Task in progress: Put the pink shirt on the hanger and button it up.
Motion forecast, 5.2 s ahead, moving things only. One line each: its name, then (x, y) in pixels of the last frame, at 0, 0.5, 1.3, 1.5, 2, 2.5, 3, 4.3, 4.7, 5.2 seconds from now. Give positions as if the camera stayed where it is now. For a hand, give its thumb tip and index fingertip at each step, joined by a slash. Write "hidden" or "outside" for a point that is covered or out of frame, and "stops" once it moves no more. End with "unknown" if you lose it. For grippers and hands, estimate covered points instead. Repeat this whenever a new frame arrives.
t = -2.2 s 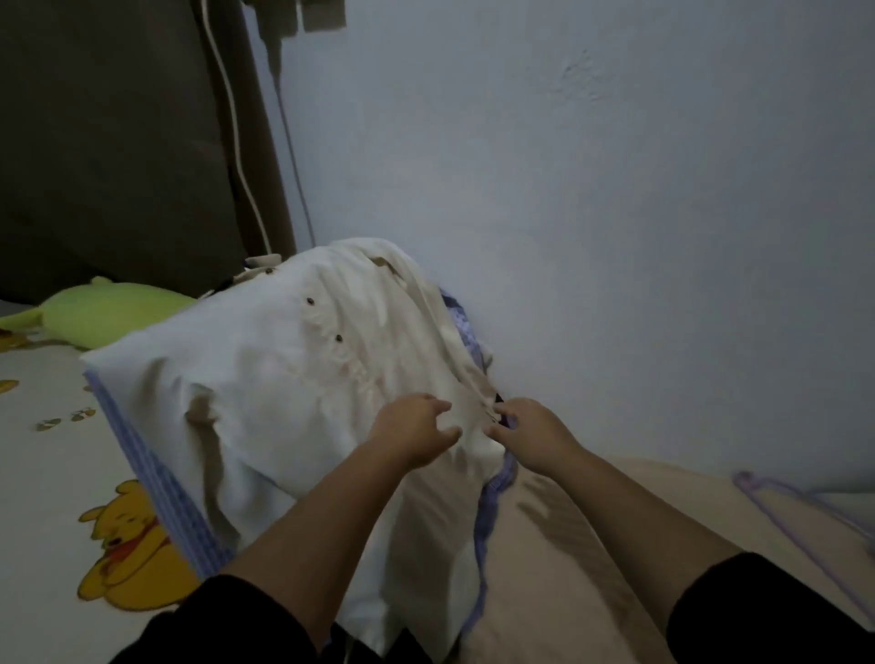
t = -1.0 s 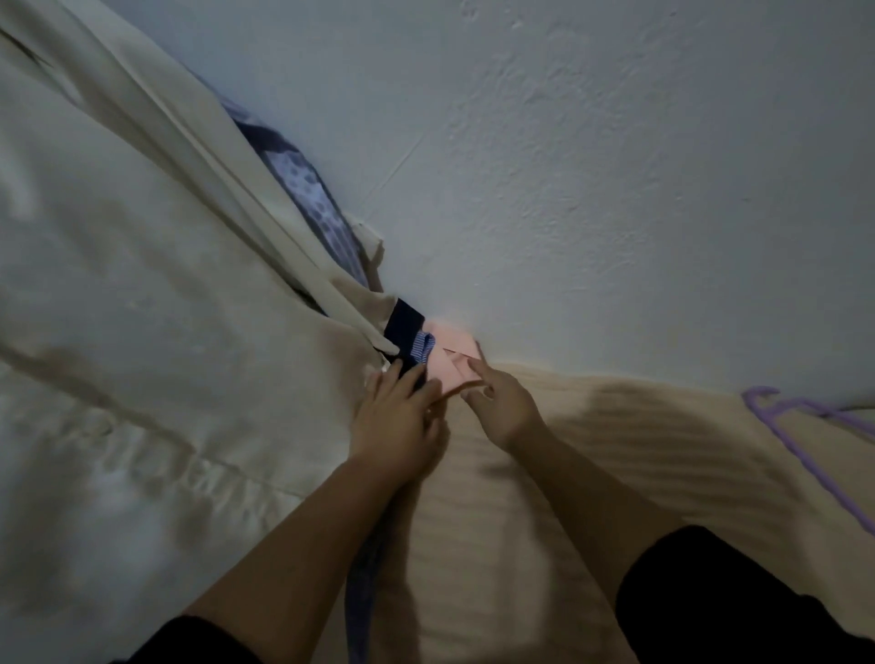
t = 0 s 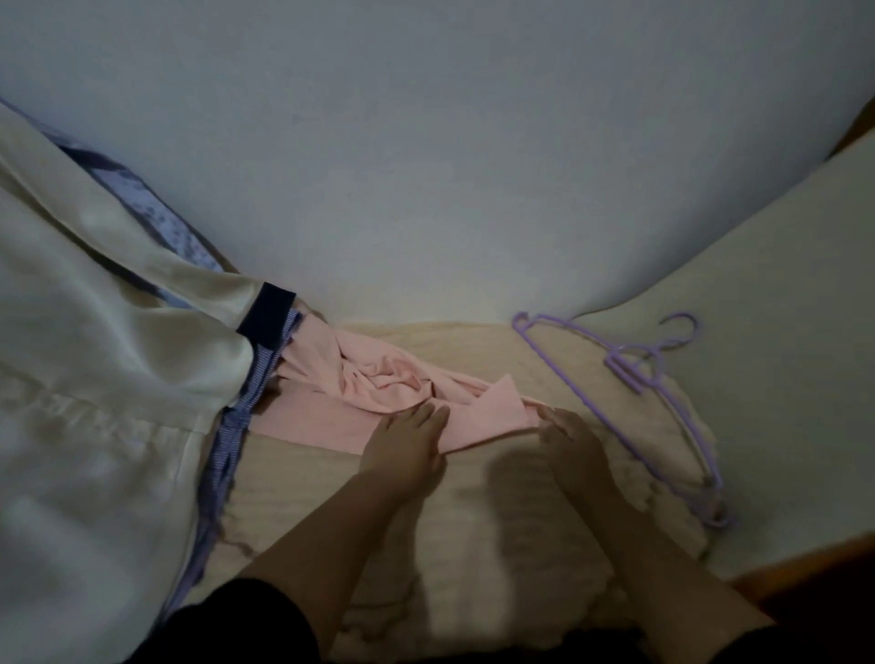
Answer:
pink button-up shirt: (376, 389) (387, 400) (426, 397) (419, 372) (355, 278) hidden hidden (446, 465) (425, 487) (426, 507)
left hand: (444, 447)/(448, 399) (429, 467)/(431, 411) (402, 349)/(412, 345) (391, 322)/(401, 329) outside/(280, 1) unknown
right hand: (545, 426)/(535, 412) (501, 468)/(479, 426) (506, 402)/(477, 397) (512, 338)/(486, 334) outside unknown

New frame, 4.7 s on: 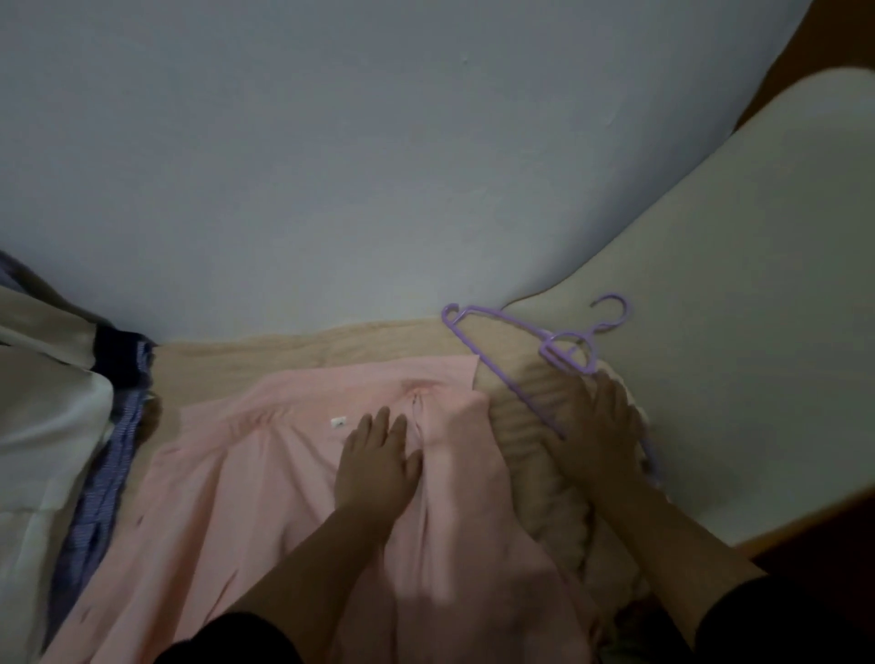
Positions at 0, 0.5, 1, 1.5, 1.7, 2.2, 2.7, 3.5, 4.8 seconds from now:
pink button-up shirt: (349, 527) (352, 550) (352, 550) (352, 550) (351, 573) (341, 582) (338, 606) (362, 588) (383, 565)
purple plastic hanger: (563, 372) (558, 373) (490, 358) (390, 434) (384, 435) (363, 449) (417, 435) (371, 456) (328, 449)
left hand: (419, 446)/(400, 410) (416, 454)/(398, 423) (375, 459)/(364, 423) (213, 463)/(220, 455) (215, 457)/(218, 452) (239, 447)/(253, 431) (205, 412)/(225, 386) (289, 509)/(287, 468) (319, 506)/(314, 414)
right hand: (538, 448)/(575, 404) (552, 441)/(603, 383) (497, 431)/(546, 356) (438, 485)/(438, 393) (432, 482)/(429, 391) (419, 502)/(412, 402) (476, 483)/(458, 383) (415, 511)/(416, 414) (482, 400)/(464, 386)

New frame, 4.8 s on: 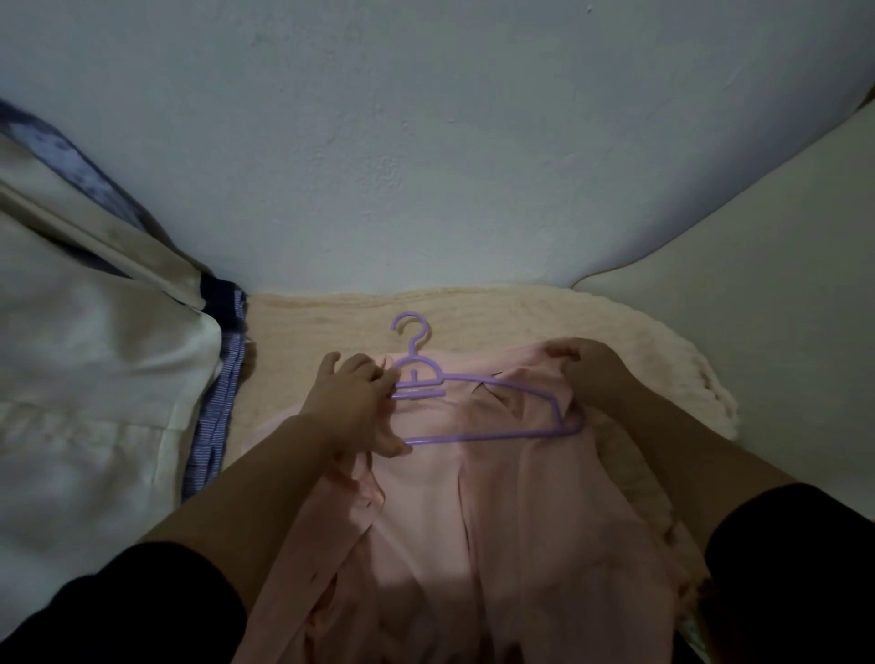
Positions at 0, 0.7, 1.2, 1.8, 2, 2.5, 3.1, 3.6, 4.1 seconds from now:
pink button-up shirt: (465, 513) (453, 511) (455, 510) (441, 508) (425, 523) (429, 541) (435, 526) (431, 504) (428, 510)
purple plastic hanger: (420, 400) (398, 397) (391, 379) (416, 379) (413, 394) stops
left hand: (411, 451)/(399, 369) (388, 440)/(378, 377) (382, 422)/(371, 361) (403, 425)/(371, 356) (378, 473)/(343, 419) (390, 447)/(374, 443) (393, 444)/(375, 441) (406, 425)/(391, 430) (415, 427)/(389, 425)
right hand: (567, 366)/(547, 353) (561, 365)/(541, 337) (563, 338)/(557, 339) (475, 446)/(475, 400) (471, 457)/(493, 431) (433, 501)/(440, 473) (458, 443)/(454, 446) (424, 424)/(414, 420) (426, 406)/(422, 402)

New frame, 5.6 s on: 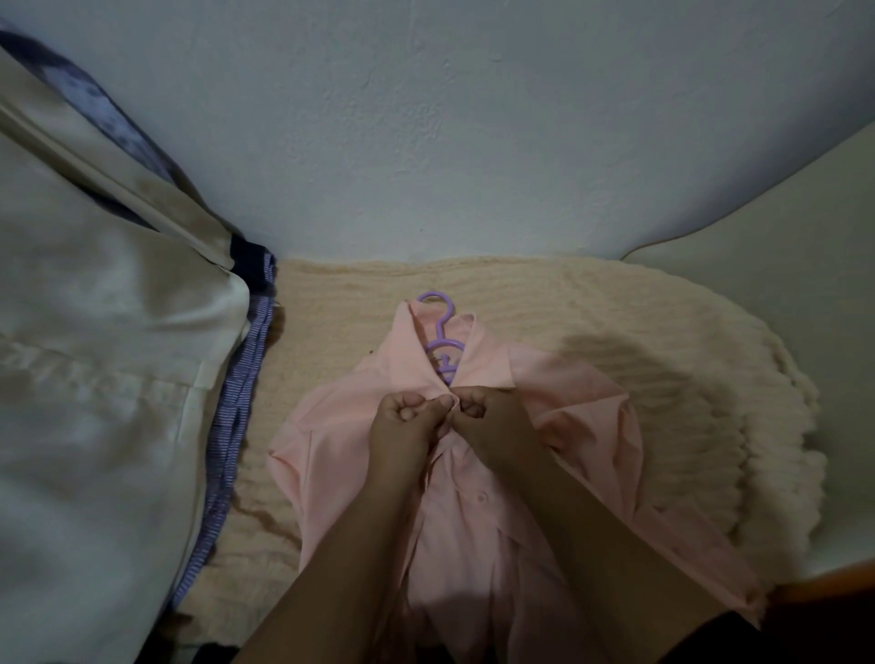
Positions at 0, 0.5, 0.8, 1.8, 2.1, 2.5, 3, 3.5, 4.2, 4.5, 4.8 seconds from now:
left hand: (449, 402)/(420, 400) (447, 404)/(436, 411) (453, 407)/(457, 404) (438, 353)/(445, 356) (443, 408)/(447, 409) (431, 409)/(441, 423) (419, 405)/(425, 412) (436, 407)/(445, 409) (453, 442)/(444, 420) stops
right hand: (457, 410)/(443, 403) (457, 405)/(449, 395) (457, 400)/(449, 395) (475, 355)/(451, 336) (480, 394)/(462, 375) (472, 413)/(463, 400) (450, 402)/(448, 416) (456, 422)/(443, 416) (465, 429)/(448, 415) (465, 432)/(458, 417) (467, 432)/(460, 422)

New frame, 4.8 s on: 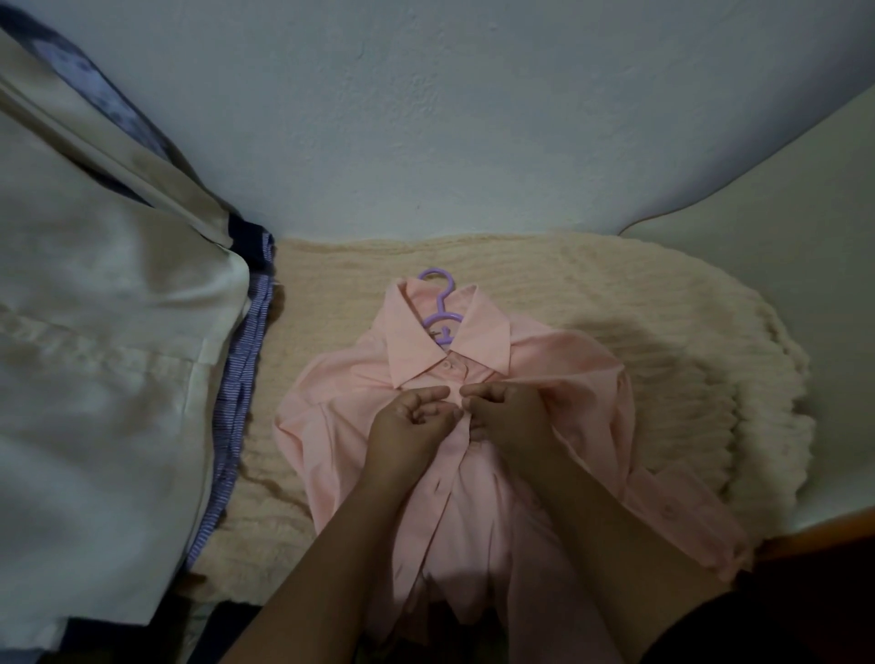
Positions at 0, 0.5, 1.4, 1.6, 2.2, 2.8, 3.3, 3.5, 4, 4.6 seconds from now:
pink button-up shirt: (458, 463) (460, 462) (460, 448) (467, 431) (476, 439) (477, 439) (475, 453) stops
left hand: (454, 414)/(448, 394) (451, 412)/(449, 397) (408, 366)/(416, 373) (420, 323)/(430, 335) (471, 430)/(449, 402) (446, 412)/(439, 392) (447, 418)/(443, 408) (441, 418)/(442, 408) (456, 441)/(443, 418) (464, 434)/(466, 430)
right hand: (466, 403)/(459, 394) (467, 409)/(463, 398) (489, 369)/(481, 353) (494, 333)/(487, 315) (494, 381)/(493, 369) (493, 388)/(484, 394) (476, 421)/(469, 421) (474, 420)/(465, 419) (476, 422)/(463, 413) (482, 424)/(470, 415)

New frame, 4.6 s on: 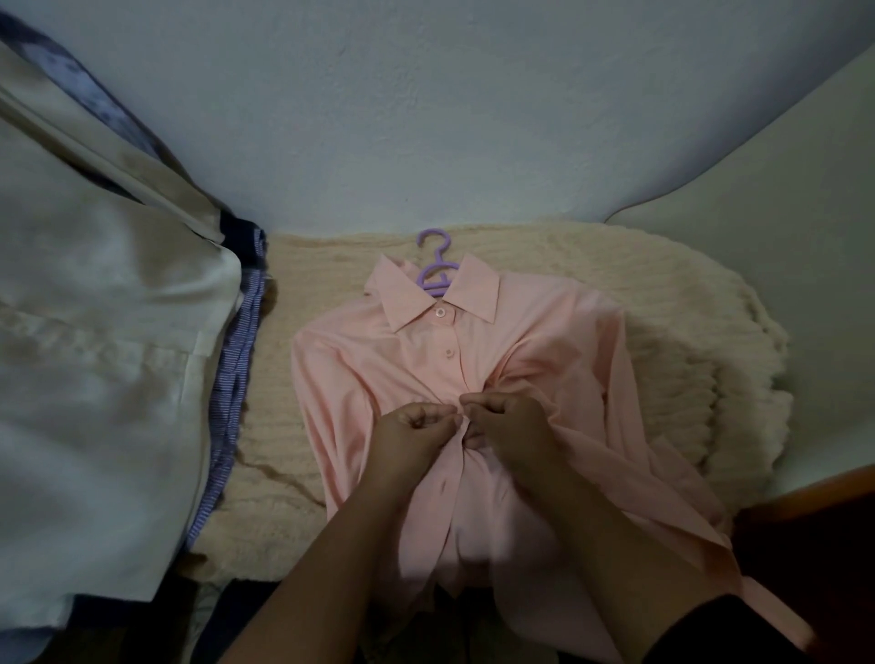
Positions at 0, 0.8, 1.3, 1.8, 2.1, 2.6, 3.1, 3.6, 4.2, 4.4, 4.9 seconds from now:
pink button-up shirt: (461, 438) (462, 433) (467, 416) (475, 423) (476, 432) (474, 443) (469, 444) (468, 440) stops
left hand: (453, 418)/(455, 414) (422, 391)/(429, 388) (408, 310)/(410, 307) (472, 393)/(463, 418) (480, 444)/(463, 453) (455, 423)/(469, 446) (447, 419)/(466, 444) (450, 423)/(469, 441) (458, 441)/(462, 444) (461, 447)/(460, 448) (440, 432)/(411, 399)
right hand: (471, 408)/(460, 399) (495, 371)/(486, 381) (489, 304)/(486, 308) (488, 385)/(479, 390) (480, 405)/(473, 409) (479, 423)/(472, 415) (481, 417)/(470, 410) (472, 427)/(463, 420) (478, 428)/(463, 414) (468, 429)/(451, 420) (486, 421)/(504, 379)

